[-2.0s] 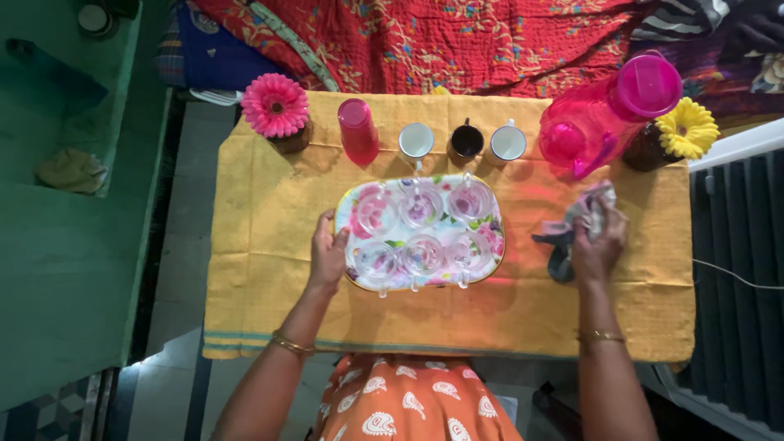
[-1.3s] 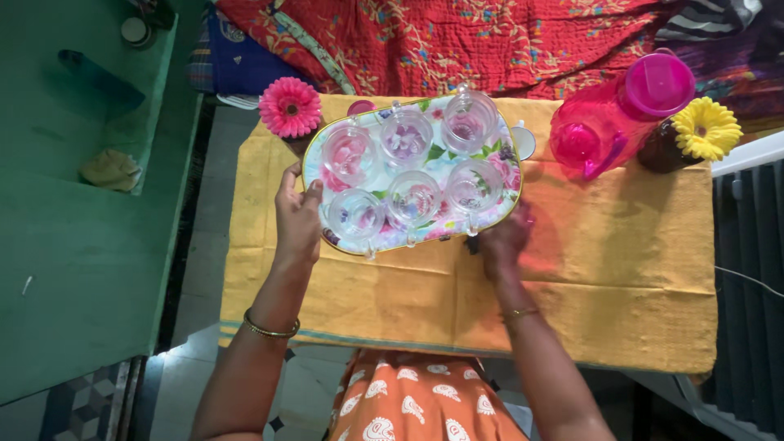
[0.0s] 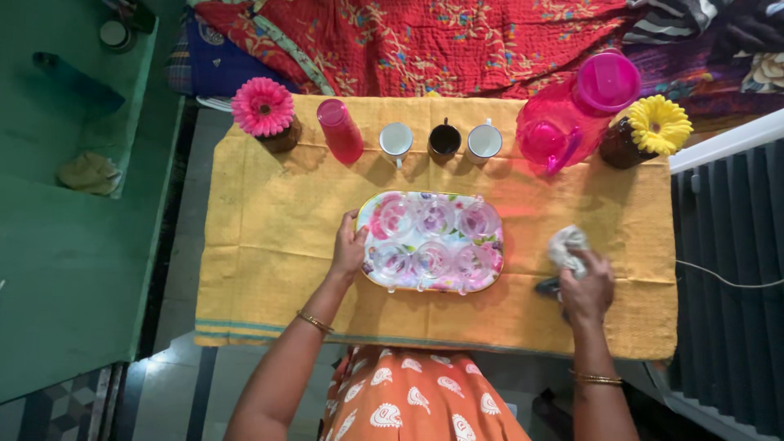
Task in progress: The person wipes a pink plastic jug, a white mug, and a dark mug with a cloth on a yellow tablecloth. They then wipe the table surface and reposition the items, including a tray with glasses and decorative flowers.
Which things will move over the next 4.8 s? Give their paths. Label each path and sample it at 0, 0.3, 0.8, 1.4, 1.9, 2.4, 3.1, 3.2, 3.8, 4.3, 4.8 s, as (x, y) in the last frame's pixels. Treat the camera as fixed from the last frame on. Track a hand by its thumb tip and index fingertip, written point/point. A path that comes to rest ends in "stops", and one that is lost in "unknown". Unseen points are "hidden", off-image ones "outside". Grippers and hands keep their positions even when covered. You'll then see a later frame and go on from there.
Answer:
floral tray with glass cups: (430, 241) (442, 235) stops
grey and white cloth: (566, 257) (522, 284) (537, 291) (607, 289) stops
left hand: (368, 226)/(365, 211) (380, 222)/(376, 206) (375, 222)/(372, 204) (417, 273)/(384, 229) (408, 267)/(365, 220) (419, 269)/(383, 219) (395, 208)/(389, 207) (391, 210)/(385, 209) (393, 205)/(382, 198) (449, 233)/(443, 231) (433, 195)/(425, 179)
right hand: (565, 267)/(573, 248) (511, 248)/(515, 247) (526, 255)/(534, 253) (480, 271)/(504, 234) (477, 271)/(501, 228) (443, 276)/(439, 267) (453, 229)/(449, 227) (452, 230)/(448, 228) (478, 232)/(485, 222) (468, 229)/(472, 224) (474, 201)/(482, 185)

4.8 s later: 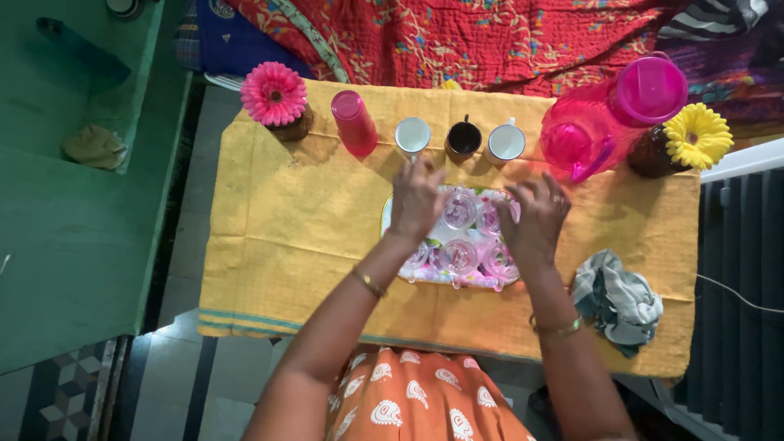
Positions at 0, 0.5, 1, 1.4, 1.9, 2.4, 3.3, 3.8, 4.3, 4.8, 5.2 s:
white mug: (412, 136) (419, 136) (419, 146) (419, 146) (419, 146) (418, 150) (406, 148) (408, 144) (409, 151) stops
dark mug: (463, 140) (463, 140) (463, 140) (465, 138) (460, 157) (460, 161) (460, 157) (460, 157) stops
white mug with dark rim: (506, 143) (506, 145) (504, 162) stops
left hand: (451, 195)/(443, 178) (426, 158)/(424, 152) (426, 169)/(422, 164) (423, 168)/(418, 161) (426, 166)/(416, 161) (415, 176)/(412, 157) (423, 160)/(409, 168) (407, 162)/(405, 159) (422, 176)/(415, 167) (419, 171)/(418, 166) (418, 174)/(421, 164)
right hand: (494, 204)/(504, 187) (505, 165)/(504, 161) (500, 181)/(501, 166) (468, 157)/(465, 154) (472, 177)/(461, 171) (498, 184)/(499, 173) (464, 174)/(463, 167) (451, 172)/(457, 172) (445, 171)/(446, 169) (446, 178)/(448, 165) (499, 183)/(508, 180)

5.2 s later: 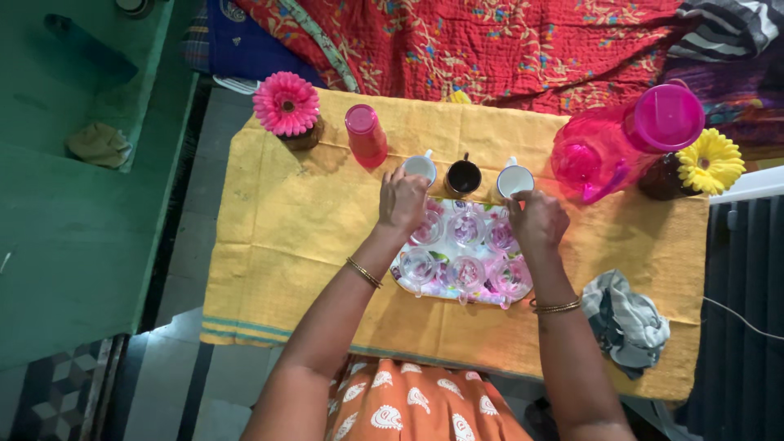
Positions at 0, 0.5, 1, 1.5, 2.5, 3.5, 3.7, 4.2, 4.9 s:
grey and white cloth: (626, 321) (626, 321) (626, 321) (626, 321) (626, 321) (626, 321) (609, 304) (376, 138) (376, 196)
stack of pink plastic tumblers: (366, 135) (366, 135) (366, 135) (366, 135) (357, 133) (329, 160) (319, 153) (341, 208) (309, 181)
left hand: (426, 190)/(429, 181) (470, 190)/(465, 160) (460, 185)/(475, 154) (429, 193)/(417, 152) (376, 158)/(337, 125) (318, 168)/(347, 165) (299, 157)/(336, 159) (330, 184)/(355, 185) (287, 189)/(325, 183)
right hand: (508, 201)/(516, 198) (507, 201)/(517, 197) (505, 201)/(515, 196) (452, 188)/(478, 160) (344, 153)/(370, 115) (512, 185)/(518, 170) (637, 293)/(660, 290) (377, 210)/(375, 186) (360, 190)/(367, 171)

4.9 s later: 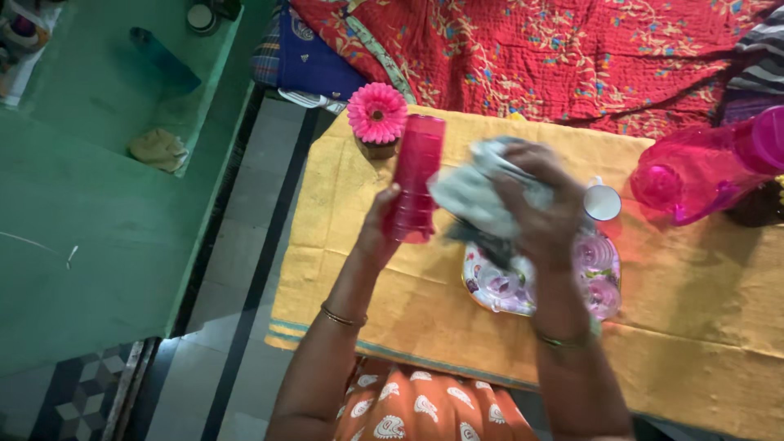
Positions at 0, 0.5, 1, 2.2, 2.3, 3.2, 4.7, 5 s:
grey and white cloth: (490, 196) (486, 135) (475, 152) (470, 281) (464, 291) (701, 324) (683, 310) (683, 310)
white mug with dark rim: (600, 203) (600, 203) (600, 203) (600, 203) (600, 203) (600, 203) (589, 180) (587, 184)
stack of pink plastic tumblers: (416, 179) (447, 192) (432, 195) (433, 164) (432, 157) (422, 154) (434, 162) (434, 162)
left hand: (391, 185)/(423, 183) (424, 187)/(455, 190) (406, 191)/(438, 194) (450, 187)/(424, 153) (451, 180)/(425, 145) (456, 166)/(414, 142) (512, 182)/(504, 147) (520, 186)/(508, 144)
right hand: (496, 184)/(505, 166) (480, 137)/(496, 113) (469, 153)/(481, 139) (471, 277)/(475, 258) (470, 283)/(475, 265) (716, 312)/(736, 308) (585, 188)/(622, 154) (574, 192)/(611, 154)

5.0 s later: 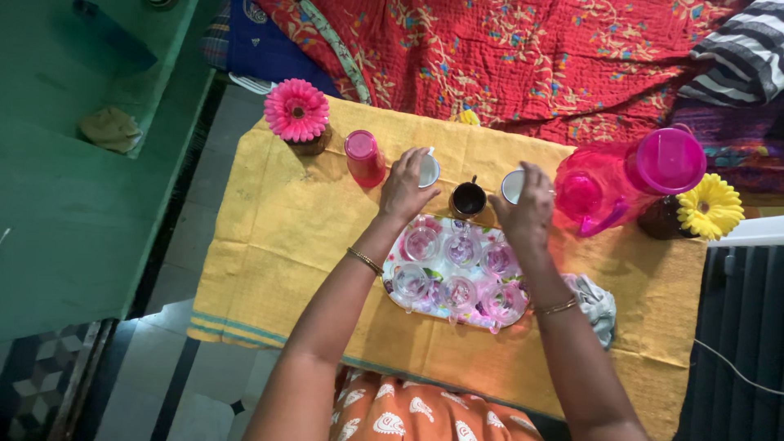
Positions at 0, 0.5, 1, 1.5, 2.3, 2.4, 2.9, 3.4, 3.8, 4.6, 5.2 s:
grey and white cloth: (593, 307) (593, 307) (593, 307) (593, 307) (593, 307) (593, 307) (593, 307) (578, 341) (490, 321) (564, 307) (403, 367)
dark mug: (468, 200) (466, 177) (477, 182) stops
pink plastic jug: (627, 180) (627, 180) (627, 180) (627, 180) (627, 180) (627, 183) (612, 186) (612, 194) stops
left hand: (438, 189)/(426, 146) (404, 207)/(387, 177) (386, 238)/(378, 221) (392, 259)/(386, 242) (390, 254)/(384, 239) (390, 253)/(384, 239) (388, 252)/(382, 238) (390, 250)/(384, 229) (510, 328)/(517, 311) (471, 363)/(461, 304) (297, 261)/(282, 240)
right hand: (488, 198)/(522, 161) (449, 186)/(478, 159) (523, 228)/(538, 216) (522, 284)/(531, 272) (577, 247)/(613, 242) (589, 233)/(612, 232) (583, 247)/(601, 247) (574, 345)/(587, 324) (507, 360)/(528, 318) (549, 327)/(577, 309) (414, 398)/(398, 369)

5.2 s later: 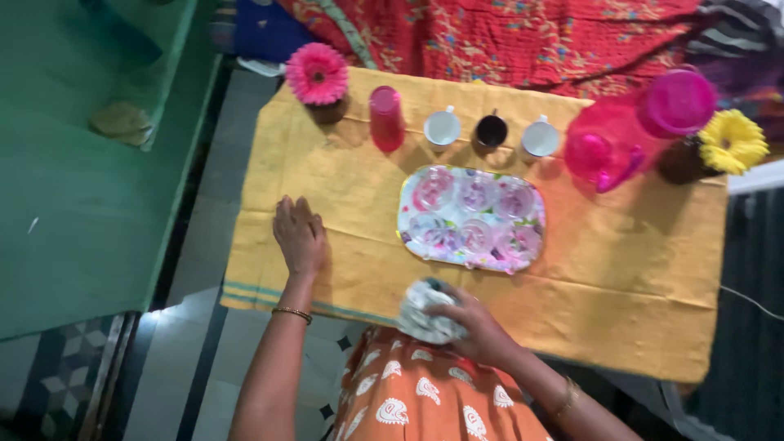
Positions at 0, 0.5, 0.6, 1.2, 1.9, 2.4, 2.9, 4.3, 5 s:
grey and white cloth: (429, 311) (316, 236) (312, 215) (309, 182) (329, 169) (362, 163) (366, 213) (406, 232) (611, 278)
pink flower in a brown pot: (318, 81) (318, 81) (318, 81) (318, 81) (305, 84) (315, 167) (287, 131) (310, 100) (310, 100)
left hand: (318, 218)/(302, 198) (285, 221)/(267, 199) (279, 221)/(262, 199) (245, 159)/(207, 137) (322, 110)/(291, 74) (311, 207)/(294, 150) (302, 165)/(269, 121) (343, 139)/(282, 89) (623, 193)/(597, 112)
right hand: (443, 333)/(427, 305) (320, 244)/(303, 223) (316, 223)/(308, 206) (311, 200)/(298, 187) (326, 194)/(331, 168) (357, 134)/(345, 130) (369, 184)/(360, 176) (413, 252)/(423, 221) (683, 169)/(743, 156)

